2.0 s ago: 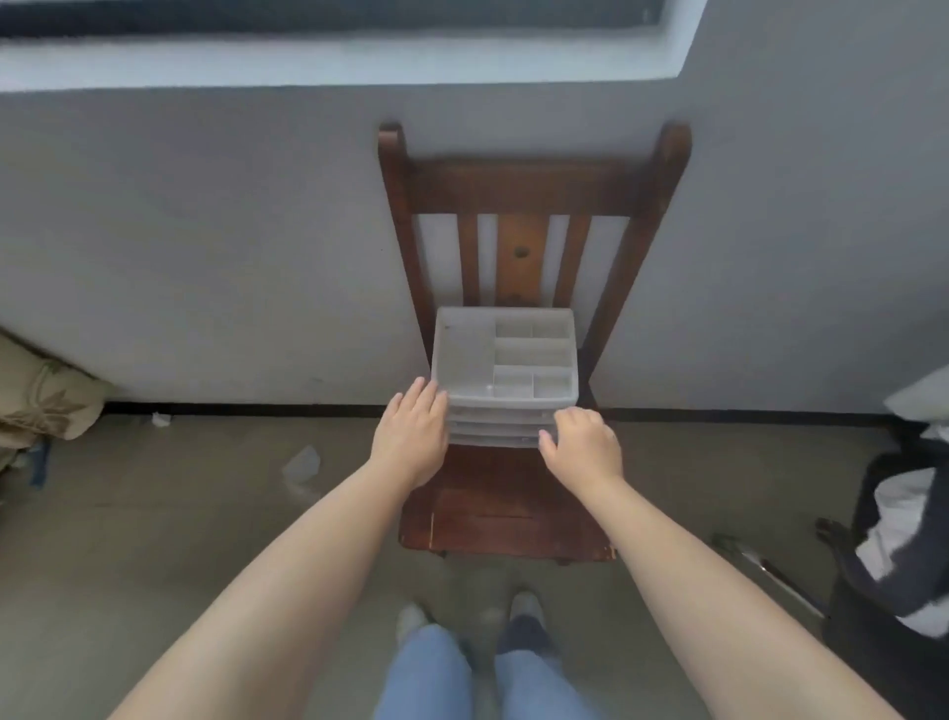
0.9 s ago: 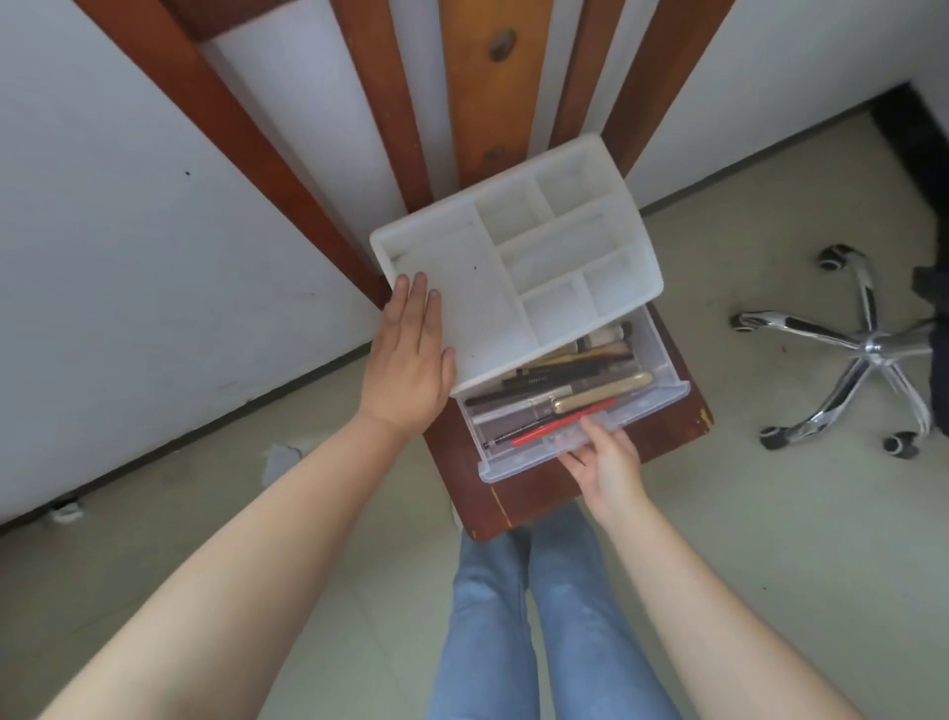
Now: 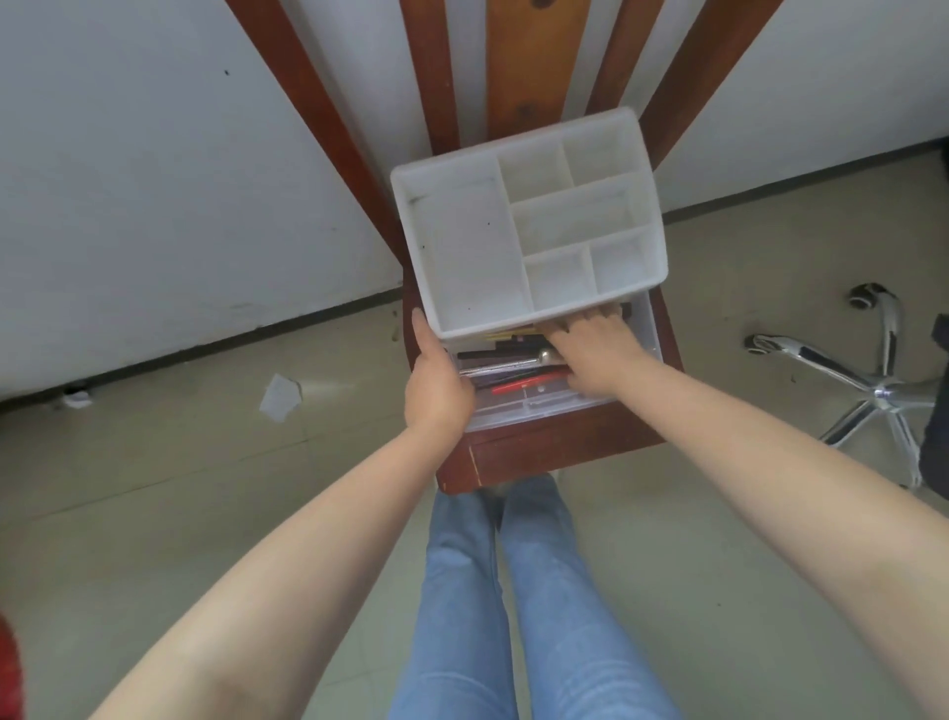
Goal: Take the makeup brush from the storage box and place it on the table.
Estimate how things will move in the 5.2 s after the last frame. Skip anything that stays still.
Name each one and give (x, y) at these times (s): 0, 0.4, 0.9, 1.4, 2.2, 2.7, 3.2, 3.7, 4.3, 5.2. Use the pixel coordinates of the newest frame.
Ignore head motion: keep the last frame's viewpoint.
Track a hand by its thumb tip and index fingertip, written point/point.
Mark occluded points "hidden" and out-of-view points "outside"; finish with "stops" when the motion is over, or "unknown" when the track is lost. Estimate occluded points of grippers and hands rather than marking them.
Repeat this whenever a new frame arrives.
clear plastic upper drawer: (549, 374) (549, 374) (549, 374) (549, 374) (549, 374) (549, 374) (549, 374) (549, 374) (549, 374) (563, 337)
bunch of makeup pencils and brushes with a red pencil: (537, 371) (546, 364) (564, 367) (550, 372) (664, 433) (671, 417) (681, 412) (688, 415) (709, 415) (578, 403)
bunch of makeup brushes with a yellow-handled brush: (504, 347) (504, 347) (504, 347) (504, 347) (504, 347) (597, 364) (592, 363) (605, 347) (641, 342) (472, 335)
left hand: (456, 374)/(407, 305) (456, 363)/(403, 302) (458, 362)/(407, 299) (450, 368)/(408, 301) (498, 411)/(497, 384) (527, 380)/(544, 324) (536, 367)/(533, 348) (550, 358)/(546, 349) (603, 373)/(598, 372) (455, 350)/(447, 350)
right hand: (572, 365)/(537, 309) (571, 363)/(547, 330) (580, 353)/(556, 335) (549, 367)/(523, 346) (635, 433)/(637, 412) (622, 413)/(629, 393) (624, 405)/(632, 390) (663, 434)/(673, 417) (677, 461)/(667, 427) (574, 440)/(561, 394)

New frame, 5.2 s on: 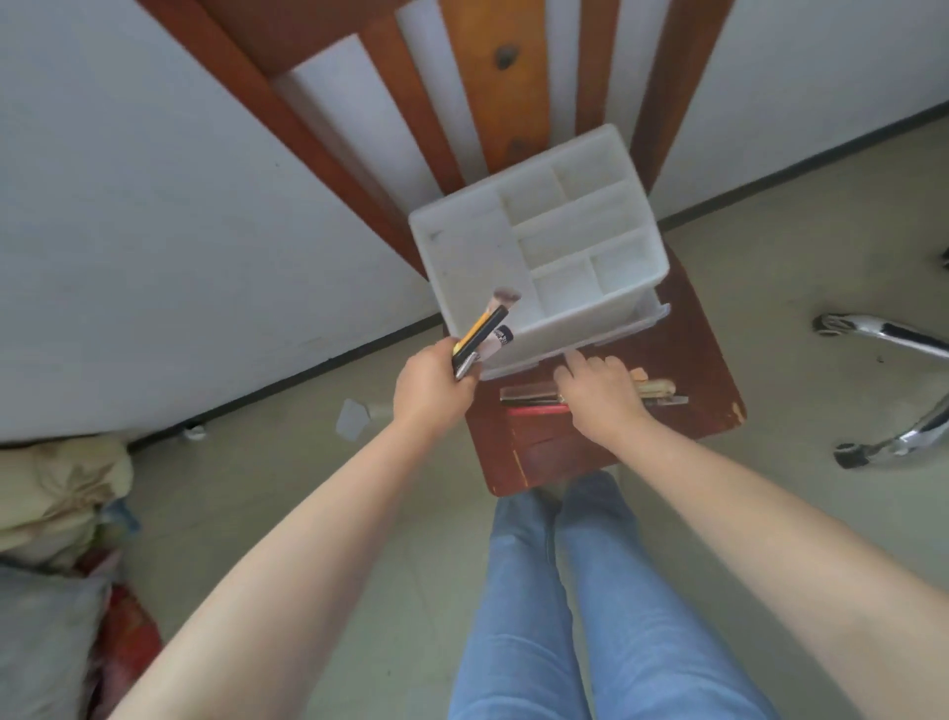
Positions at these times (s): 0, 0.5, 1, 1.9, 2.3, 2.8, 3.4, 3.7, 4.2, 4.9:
bunch of makeup pencils and brushes with a red pencil: (586, 396) (649, 389) hidden hidden hidden hidden hidden hidden hidden hidden
bunch of makeup brushes with a yellow-handled brush: (472, 344) (500, 304) outside hidden hidden hidden hidden hidden hidden hidden
left hand: (471, 360)/(466, 360) (495, 324)/(479, 318) outside unknown
right hand: (597, 433)/(580, 391) (639, 383)/(628, 358) outside unknown

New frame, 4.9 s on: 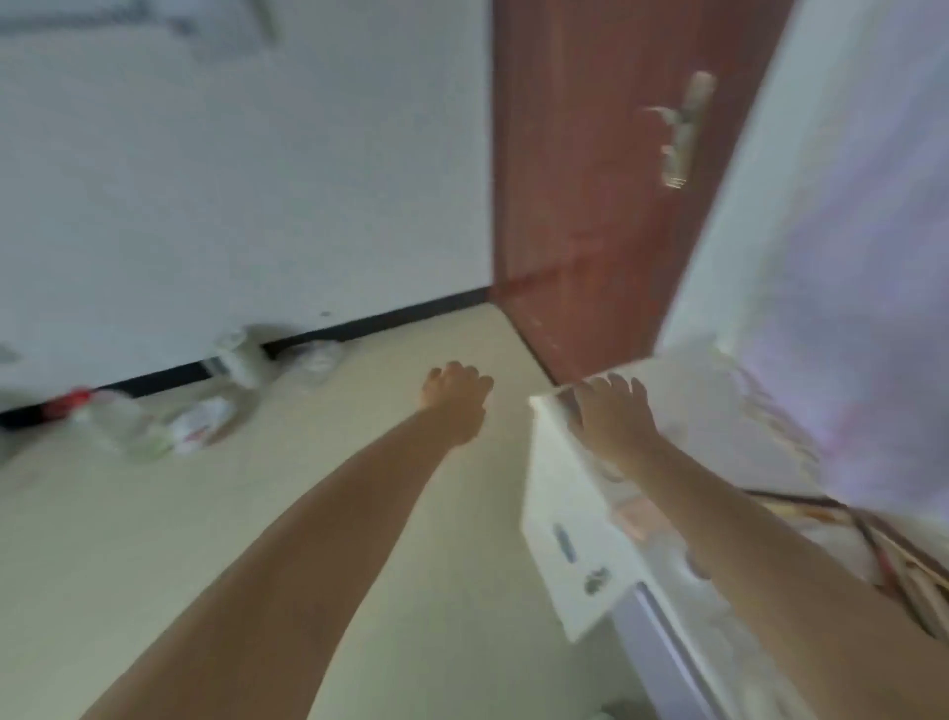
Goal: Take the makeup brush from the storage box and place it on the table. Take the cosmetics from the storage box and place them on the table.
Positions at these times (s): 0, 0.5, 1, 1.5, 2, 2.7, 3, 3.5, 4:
left hand: (483, 398)/(487, 375) outside unknown
right hand: (570, 407)/(582, 391) outside unknown

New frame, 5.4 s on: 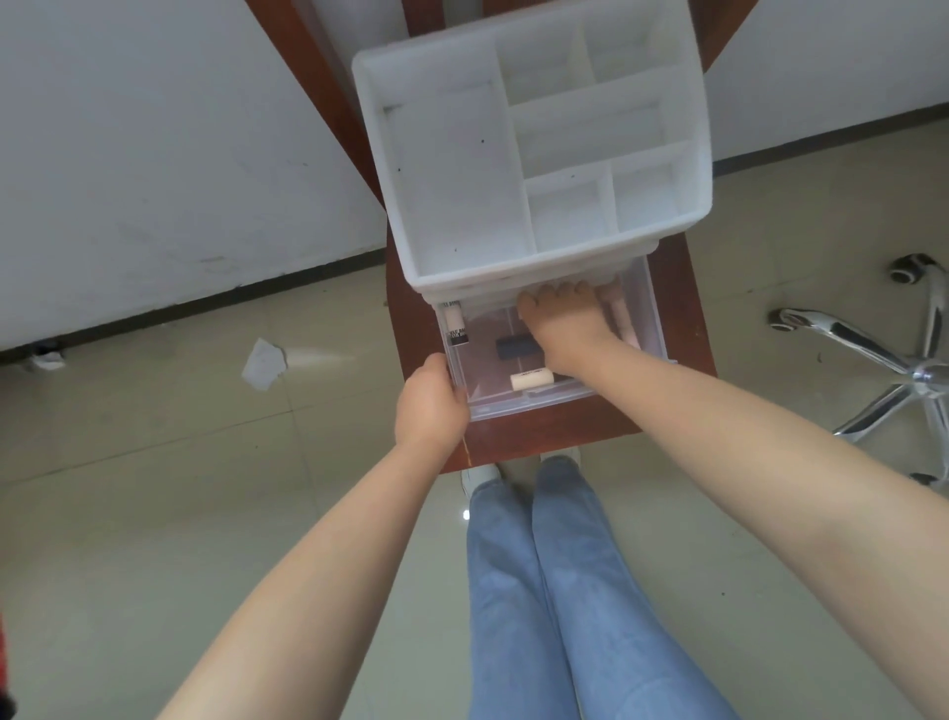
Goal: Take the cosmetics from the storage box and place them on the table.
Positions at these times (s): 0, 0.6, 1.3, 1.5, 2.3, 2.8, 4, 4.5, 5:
bunch of navy and pink cosmetic tubes: (528, 341) (551, 351) (695, 392) (679, 396) (655, 404) (647, 420) (798, 415) hidden hidden
bunch of small concealer bottles and a pink tube: (531, 380) (531, 380) (531, 380) (536, 362) (552, 341) (536, 344) (562, 349) outside hidden
left hand: (451, 383)/(444, 372) (450, 379)/(441, 357) (511, 351)/(495, 337) (554, 357)/(534, 338) (602, 343)/(613, 324) (579, 335)/(595, 313) (615, 363)/(622, 337) unknown
right hand: (559, 335)/(533, 297) (576, 343)/(559, 342) (662, 385)/(687, 372) (652, 394)/(666, 378) (661, 463)/(662, 418) (662, 486)/(655, 437) (754, 524)/(800, 466) unknown

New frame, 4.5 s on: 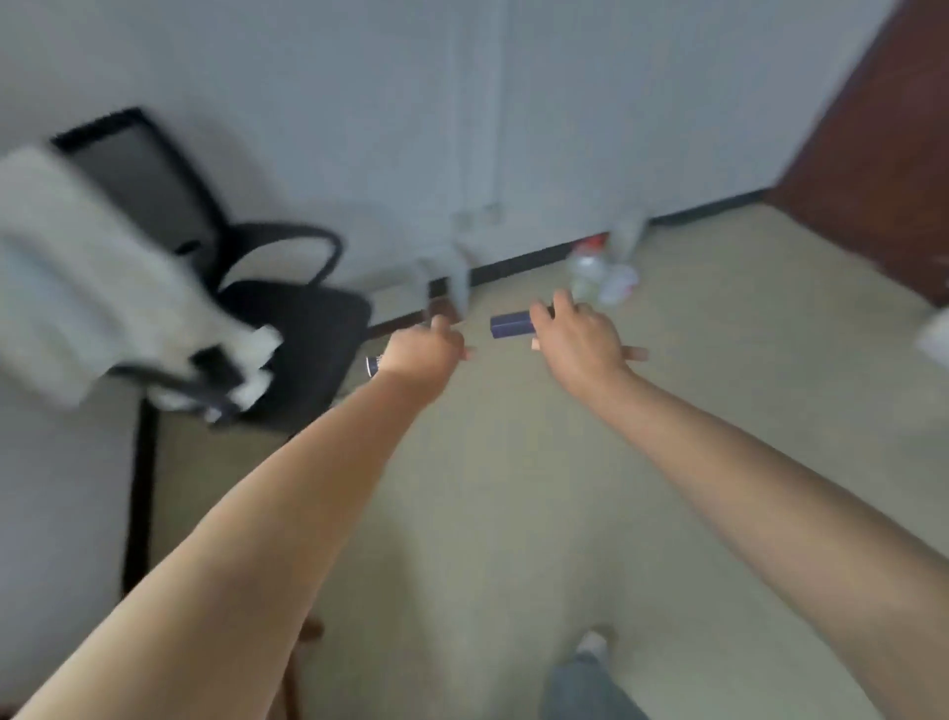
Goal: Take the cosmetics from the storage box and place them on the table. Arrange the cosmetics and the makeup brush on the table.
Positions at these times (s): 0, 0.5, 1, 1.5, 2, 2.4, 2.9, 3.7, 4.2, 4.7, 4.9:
bunch of navy and pink cosmetic tubes: (546, 327) outside outside outside outside outside outside stops
bunch of small concealer bottles and a pink tube: (420, 359) outside outside outside outside outside outside outside stops
left hand: (433, 358)/(452, 335) outside outside outside outside outside outside outside outside outside outside
right hand: (566, 412)/(560, 361) outside outside outside outside outside outside outside outside outside outside

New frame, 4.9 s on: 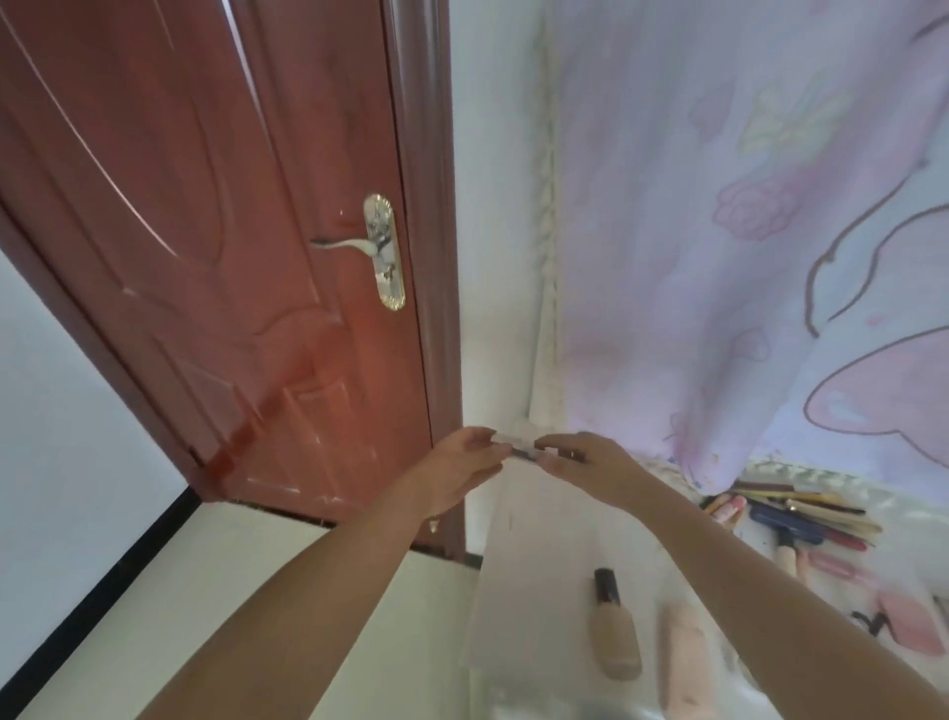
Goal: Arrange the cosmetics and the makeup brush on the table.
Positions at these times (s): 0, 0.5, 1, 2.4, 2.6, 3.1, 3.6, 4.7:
silver powder compact: (522, 447) (540, 354) (556, 374) (525, 575) (527, 577) (534, 577) (554, 568) (554, 568)
beige foundation bottle with black cap: (614, 629) (614, 629) (614, 629) (614, 629) (614, 629) (617, 627) (622, 623) (779, 275)
left hand: (506, 455)/(501, 441) (520, 367)/(517, 343) (515, 379)/(523, 348) (487, 618)/(482, 585) (488, 619)/(485, 586) (496, 615)/(494, 589) (525, 594)/(509, 556) (739, 295)/(716, 269)
right hand: (535, 450)/(527, 449) (554, 354)/(545, 346) (562, 349)/(541, 356) (526, 531)/(559, 556) (536, 524)/(566, 554) (597, 555)/(609, 579) (616, 558)/(627, 582) (817, 260)/(800, 257)

